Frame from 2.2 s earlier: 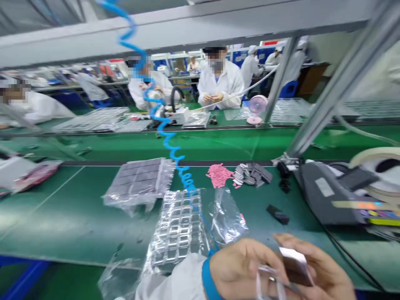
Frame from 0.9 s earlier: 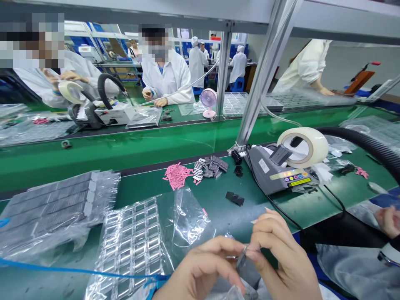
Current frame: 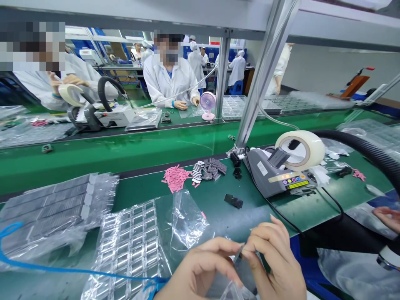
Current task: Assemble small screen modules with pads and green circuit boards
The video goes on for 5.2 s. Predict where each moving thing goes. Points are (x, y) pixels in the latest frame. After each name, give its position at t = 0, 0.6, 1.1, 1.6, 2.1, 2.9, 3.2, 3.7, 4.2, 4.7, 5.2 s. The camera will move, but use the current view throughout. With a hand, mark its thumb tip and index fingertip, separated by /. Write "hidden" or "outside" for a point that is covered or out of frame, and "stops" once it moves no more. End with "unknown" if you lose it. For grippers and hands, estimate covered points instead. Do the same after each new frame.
small dark glass screen: (238, 254) (213, 230) (228, 258) (239, 252) (217, 253) (165, 252) (164, 256) (178, 244) (196, 241) (222, 252) (205, 252)
clear plastic screen frame: (233, 292) (199, 251) (206, 286) (216, 275) (216, 254) (166, 254) (165, 257) (178, 245) (197, 245) (221, 255) (205, 254)
pink connector strip: hidden hidden hidden hidden hidden hidden hidden hidden (205, 262) (220, 273) (210, 261)
left hand: outside/(245, 292) (186, 237)/(208, 240) (193, 295)/(223, 284) (203, 276)/(221, 259) (215, 261)/(210, 246) (146, 251)/(174, 231) (145, 254)/(175, 242) (166, 237)/(188, 233) (187, 242)/(205, 230) (216, 250)/(230, 240) (193, 253)/(209, 239)
right hand: (249, 247)/(247, 259) (247, 262)/(248, 275) (241, 297)/(235, 241) (246, 270)/(248, 246) (218, 261)/(229, 257) (192, 192)/(194, 187) (192, 191)/(194, 186) (193, 191)/(194, 186) (213, 243)/(213, 262) (231, 253)/(229, 274) (243, 203)/(241, 208)

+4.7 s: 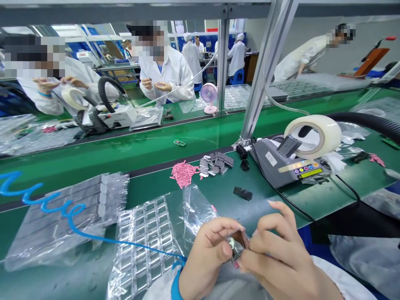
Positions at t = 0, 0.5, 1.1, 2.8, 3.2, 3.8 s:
small dark glass screen: (237, 244) (220, 244) (206, 236) hidden (227, 272) (238, 265)
clear plastic screen frame: (236, 247) (220, 247) (207, 239) hidden (228, 274) (239, 267)
pink connector strip: (237, 265) (226, 253) (212, 245) hidden (240, 289) (246, 279)
white backing pad: hidden hidden hidden hidden (240, 238) (243, 228)
left hand: (231, 244)/(244, 232) (209, 246)/(223, 232) (195, 231)/(211, 225) unknown
right hand: (246, 245)/(246, 265) (254, 195)/(251, 199) (220, 172)/(222, 169) (253, 239)/(244, 233) (276, 251)/(266, 257) (253, 219)/(234, 230)

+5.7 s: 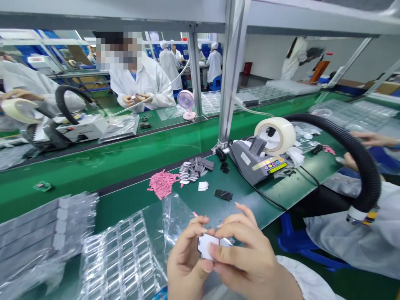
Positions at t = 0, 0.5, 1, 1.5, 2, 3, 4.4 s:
small dark glass screen: hidden hidden (245, 236) (220, 229) (215, 230) hidden hidden
clear plastic screen frame: hidden hidden (245, 236) (220, 230) (215, 230) hidden hidden
pink connector strip: hidden hidden (246, 225) (219, 219) (213, 220) hidden hidden
white backing pad: (208, 247) (244, 257) hidden hidden hidden (211, 213) (211, 213)
left hand: (210, 261)/(203, 232) (253, 266)/(252, 265) (239, 231)/(237, 240) (212, 226)/(216, 231) (207, 228)/(214, 227) (207, 252)/(203, 240) outside
right hand: (218, 257)/(213, 256) (251, 262)/(252, 259) (282, 168)/(279, 168) (254, 225)/(258, 224) (217, 227)/(221, 234) (219, 221)/(216, 221) outside

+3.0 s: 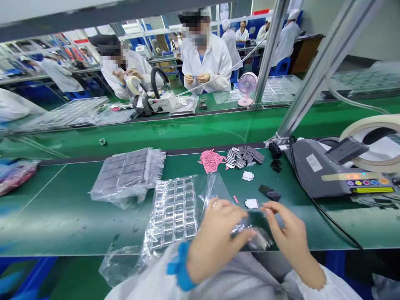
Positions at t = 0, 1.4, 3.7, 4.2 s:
left hand: (252, 231)/(249, 220) (200, 288)/(211, 248) outside outside
right hand: (268, 211)/(263, 209) (211, 267)/(203, 268) outside outside/(388, 267)

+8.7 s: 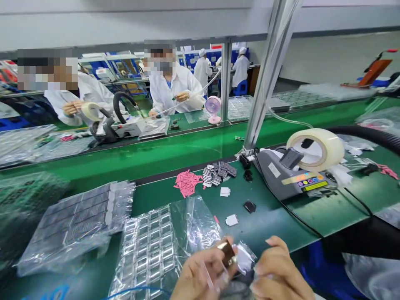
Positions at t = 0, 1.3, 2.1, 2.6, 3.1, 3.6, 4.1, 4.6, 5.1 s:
small dark glass screen: (227, 253) (193, 284) (213, 295) (213, 285) (214, 284) (183, 255) (204, 271) (210, 246) (205, 288)
clear plastic screen frame: (216, 274) outside hidden hidden hidden (166, 279) outside outside (203, 290)
left hand: (204, 268)/(221, 259) outside outside outside outside (159, 274)/(182, 264) (171, 298)/(197, 285) (163, 298)/(191, 280) outside/(207, 268)
right hand: (259, 271)/(256, 287) outside/(201, 264) (221, 273)/(226, 281) (219, 268)/(227, 281) (221, 265)/(225, 277) unknown

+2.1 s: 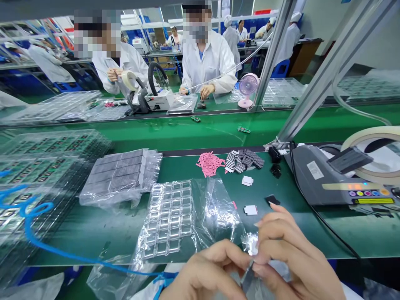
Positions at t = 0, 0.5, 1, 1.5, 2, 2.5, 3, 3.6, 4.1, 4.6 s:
small dark glass screen: (248, 277) (246, 266) (244, 264) (214, 228) (237, 250) (243, 228) (239, 267) (231, 252) (206, 237) (203, 241)
clear plastic screen frame: hidden hidden hidden (197, 244) (217, 273) (211, 274) (236, 268) (231, 253) (208, 240) (204, 243)
left hand: outside outside outside (191, 238)/(212, 236) (206, 264)/(230, 261) (200, 263)/(225, 254) (230, 277)/(243, 249) (226, 264)/(236, 236) (196, 233)/(212, 225) (191, 237)/(211, 227)
right hand: (255, 258)/(258, 266) (253, 252)/(258, 267) (250, 248)/(251, 260) unknown

